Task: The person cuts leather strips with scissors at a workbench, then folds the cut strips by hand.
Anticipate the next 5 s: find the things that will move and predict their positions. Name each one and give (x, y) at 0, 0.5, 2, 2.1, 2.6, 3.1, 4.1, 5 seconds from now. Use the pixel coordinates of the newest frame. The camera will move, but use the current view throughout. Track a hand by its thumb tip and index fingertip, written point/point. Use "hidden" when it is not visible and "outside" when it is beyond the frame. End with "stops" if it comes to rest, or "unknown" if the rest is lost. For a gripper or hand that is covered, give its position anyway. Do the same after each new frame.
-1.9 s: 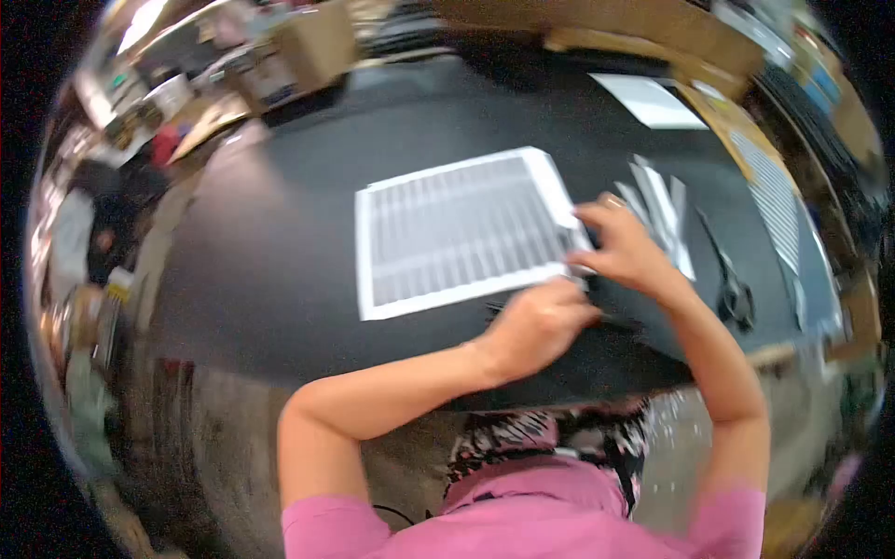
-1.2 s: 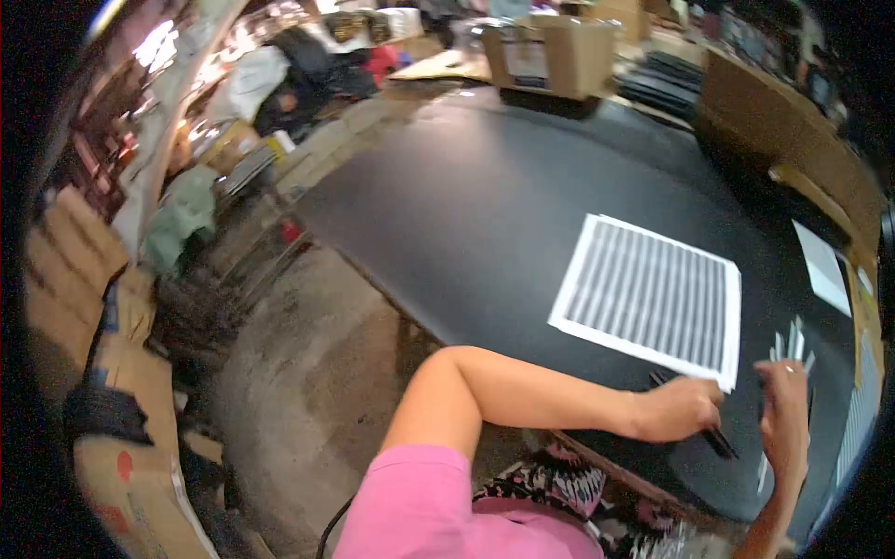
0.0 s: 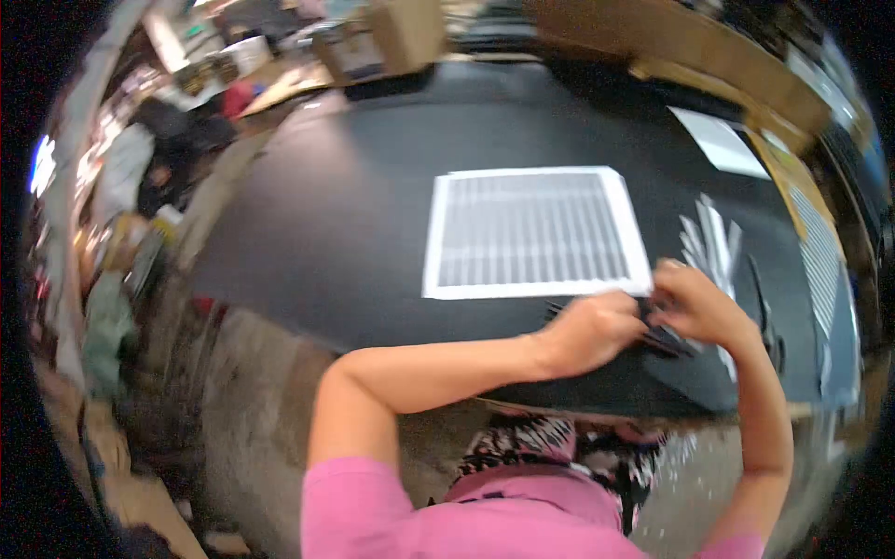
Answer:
bundle of black-and-white strips: (629, 328) (625, 329) (643, 336) (643, 336) (639, 333) (640, 332) (644, 332) (701, 363)
short black-and-white strip: (665, 317) (668, 320) (656, 347) (656, 347) (651, 339) (653, 338) hidden (725, 370)
left hand: (627, 339)/(635, 334) (633, 338)/(635, 332) (634, 330)/(647, 324) (634, 330)/(647, 324) (631, 334)/(648, 327) (632, 333)/(647, 325) (639, 335)/(650, 327) (732, 367)/(723, 363)
right hand: (660, 324)/(661, 303) (672, 333)/(669, 308) (676, 360)/(683, 356) (676, 355)/(684, 353) (673, 349)/(680, 347) (673, 349)/(682, 347) (681, 345)/(692, 315) (778, 345)/(795, 335)

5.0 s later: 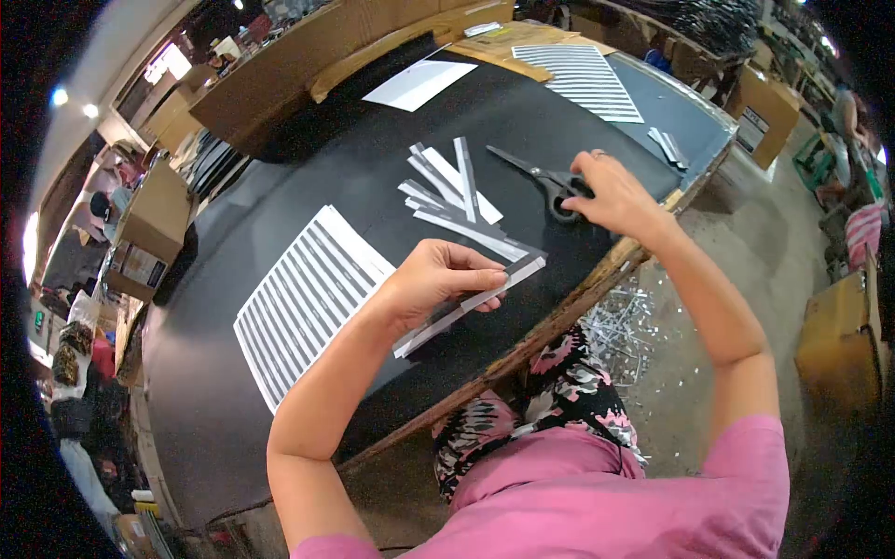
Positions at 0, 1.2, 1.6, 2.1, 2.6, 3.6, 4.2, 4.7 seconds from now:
black-handled scissors: (550, 177) (604, 355) (602, 348) (604, 349) (623, 358) (566, 166) (550, 164) (597, 328)
bundle of black-and-white strips: (468, 302) (514, 336) (514, 341) (515, 343) (525, 347) (499, 280) (489, 288) (465, 282)
short black-and-white strip: (503, 282) (549, 320) (547, 327) (549, 329) (560, 335) hidden hidden hidden
left hand: (502, 276)/(500, 276) (548, 314)/(546, 313) (550, 318)/(551, 319) (553, 322)/(552, 322) (566, 328)/(565, 327) (493, 291)/(510, 271) (485, 308)/(505, 281) (458, 298)/(478, 266)
right hand: (567, 196)/(578, 169) (596, 403)/(599, 365) (596, 393)/(599, 359) (597, 395)/(601, 362) (604, 406)/(612, 374) (553, 219)/(557, 182) (541, 221)/(544, 181) (600, 400)/(597, 334)

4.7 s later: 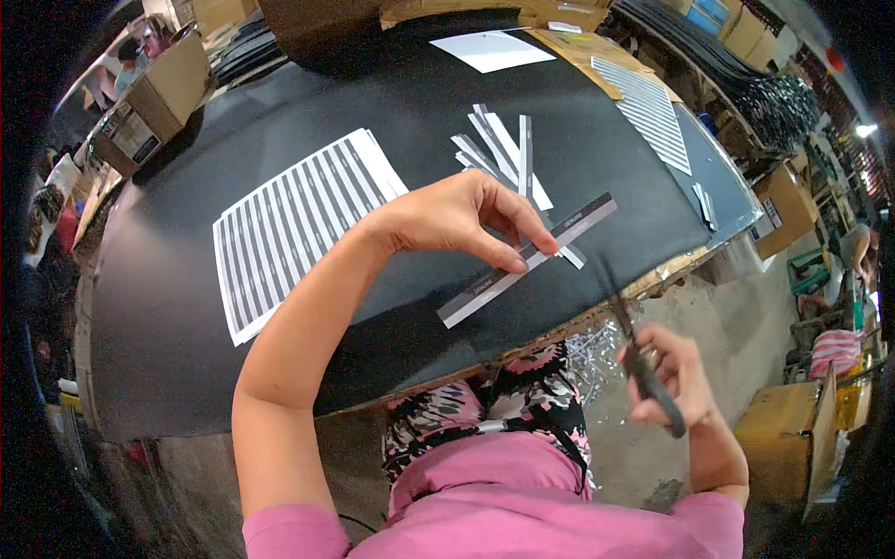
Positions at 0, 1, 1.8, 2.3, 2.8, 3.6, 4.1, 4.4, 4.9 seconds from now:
black-handled scissors: (632, 347) (587, 347) (579, 349) (652, 198) (623, 185) (612, 184) (748, 184) (744, 181) (566, 211)
bundle of black-and-white strips: (529, 260) (534, 282) (518, 272) (516, 273) (499, 266) (477, 291) (464, 280) (463, 276) (493, 297)
stack of short black-and-white strips: hidden hidden hidden hidden (558, 236) (548, 248) (714, 185) (703, 202) (703, 202)
left hand: (518, 274)/(547, 249) (521, 294)/(551, 271) (507, 287)/(540, 260) (508, 287)/(536, 262) (484, 280)/(510, 261) (496, 289)/(526, 265) (488, 270)/(504, 248) (497, 259)/(514, 231) (527, 273)/(559, 199)
right hand: (624, 416)/(628, 352) (583, 405)/(587, 366) (576, 396)/(583, 367) (617, 235)/(640, 205) (602, 218)/(622, 187) (592, 228)/(595, 201) (731, 184)/(741, 185) (728, 192)/(741, 196) (548, 258)/(563, 223)

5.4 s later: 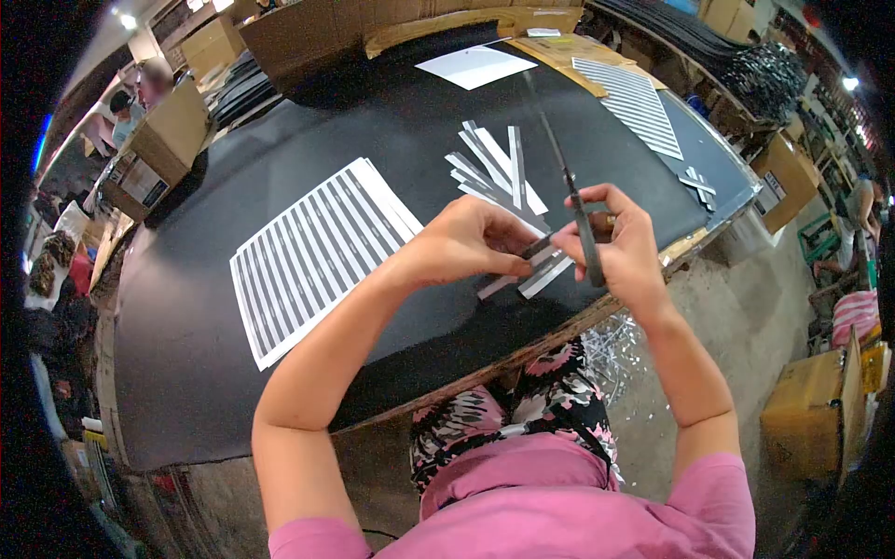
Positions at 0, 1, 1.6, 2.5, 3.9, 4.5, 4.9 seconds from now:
black-handled scissors: (576, 200) (606, 193) (594, 200) (594, 200) (594, 200) (597, 197) (609, 215)
bundle of black-and-white strips: (520, 268) (481, 270) (478, 269) (473, 271) (484, 280) (494, 307) (490, 305)
short black-and-white strip: (547, 274) (547, 274) (548, 273) (487, 273) hidden hidden hidden
left hand: (524, 274)/(536, 247) (461, 276)/(469, 261) (460, 277)/(471, 259) (457, 277)/(466, 261) (480, 292)/(485, 269) (491, 304)/(490, 300) (487, 301)/(488, 298)
right hand: (557, 240)/(573, 206) (618, 221)/(628, 188) (567, 276)/(567, 254) (508, 268)/(514, 258) (506, 278)/(498, 238) (607, 209)/(613, 190) (638, 236)/(641, 210)

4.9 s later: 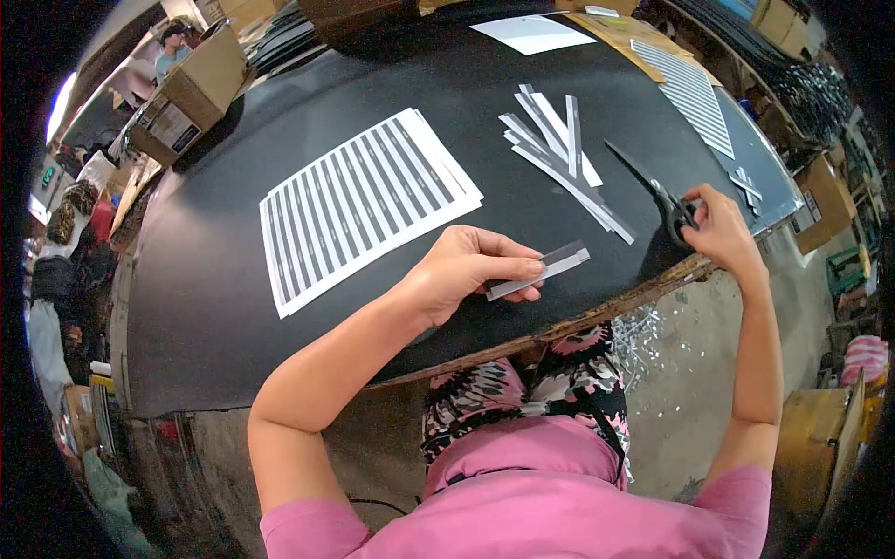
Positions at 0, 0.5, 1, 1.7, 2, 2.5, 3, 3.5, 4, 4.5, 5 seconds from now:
black-handled scissors: (663, 198) (706, 333) (669, 352) (670, 343) (672, 352) (722, 334) (738, 291) (706, 283) (671, 346) (664, 343) (660, 352)
bundle of black-and-white strips: (538, 271) (561, 273) (634, 301) (638, 308) (640, 310) (665, 357) (677, 279) (661, 265) (628, 295) (621, 309) (619, 318)
left hand: (537, 266)/(536, 264) (562, 268)/(556, 267) (640, 297)/(631, 293) unknown
right hand: (688, 225)/(694, 199) (689, 353)/(705, 319) (644, 398)/(656, 356) (649, 393)/(658, 352) (645, 402)/(660, 361) (688, 365)/(704, 335) (690, 310)/(713, 287) (660, 304)/(693, 279) (644, 392)/(658, 355) (640, 395)/(652, 353) (634, 401)/(649, 362)

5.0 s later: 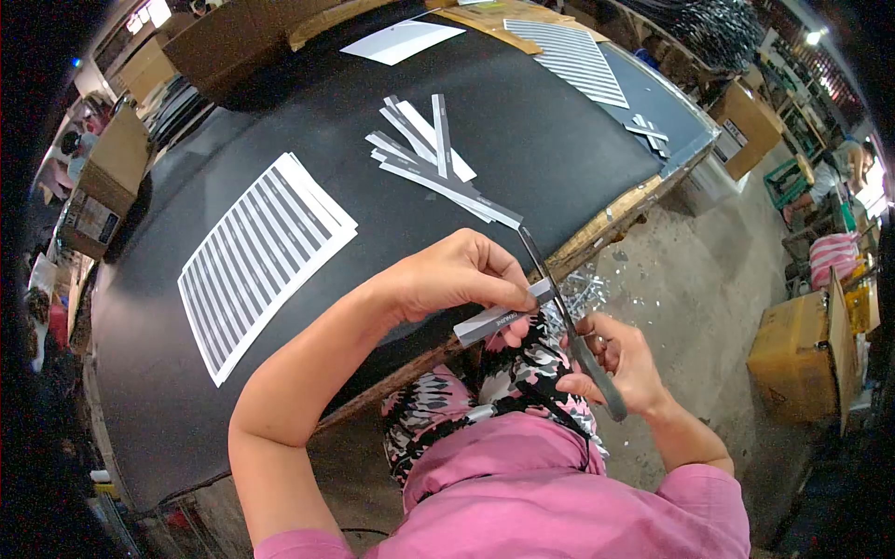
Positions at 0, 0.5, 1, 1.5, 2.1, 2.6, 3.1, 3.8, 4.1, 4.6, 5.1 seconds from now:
black-handled scissors: (572, 333) (589, 336) (566, 169) (552, 164) stops
bundle of black-and-white strips: (505, 313) (512, 315) (486, 236) (467, 200) (431, 172) (504, 146) (491, 185) (640, 92) (651, 115) (644, 130) (644, 130)
short black-and-white strip: hidden hidden hidden (480, 188) (477, 268) (477, 268) (477, 268) (477, 268) (478, 268) (471, 268) (433, 274)
left hand: (529, 303)/(525, 314) (537, 311)/(529, 319) (499, 220)/(501, 226) (472, 184)/(471, 190) (412, 154)/(429, 157) (446, 161)/(454, 156) (467, 170)/(484, 180) (476, 231)/(453, 232) (492, 271)/(458, 254) (476, 276)/(442, 246) (426, 259)/(407, 230)
right hand: (555, 391)/(566, 345) (566, 379)/(587, 346) (571, 195)/(587, 159) (497, 174)/(497, 176) (477, 171)/(473, 168) (516, 155)/(510, 143) (524, 178)/(510, 142) (651, 103)/(647, 96) (661, 114)/(657, 107) (645, 100)/(643, 87) (480, 210)/(492, 182)

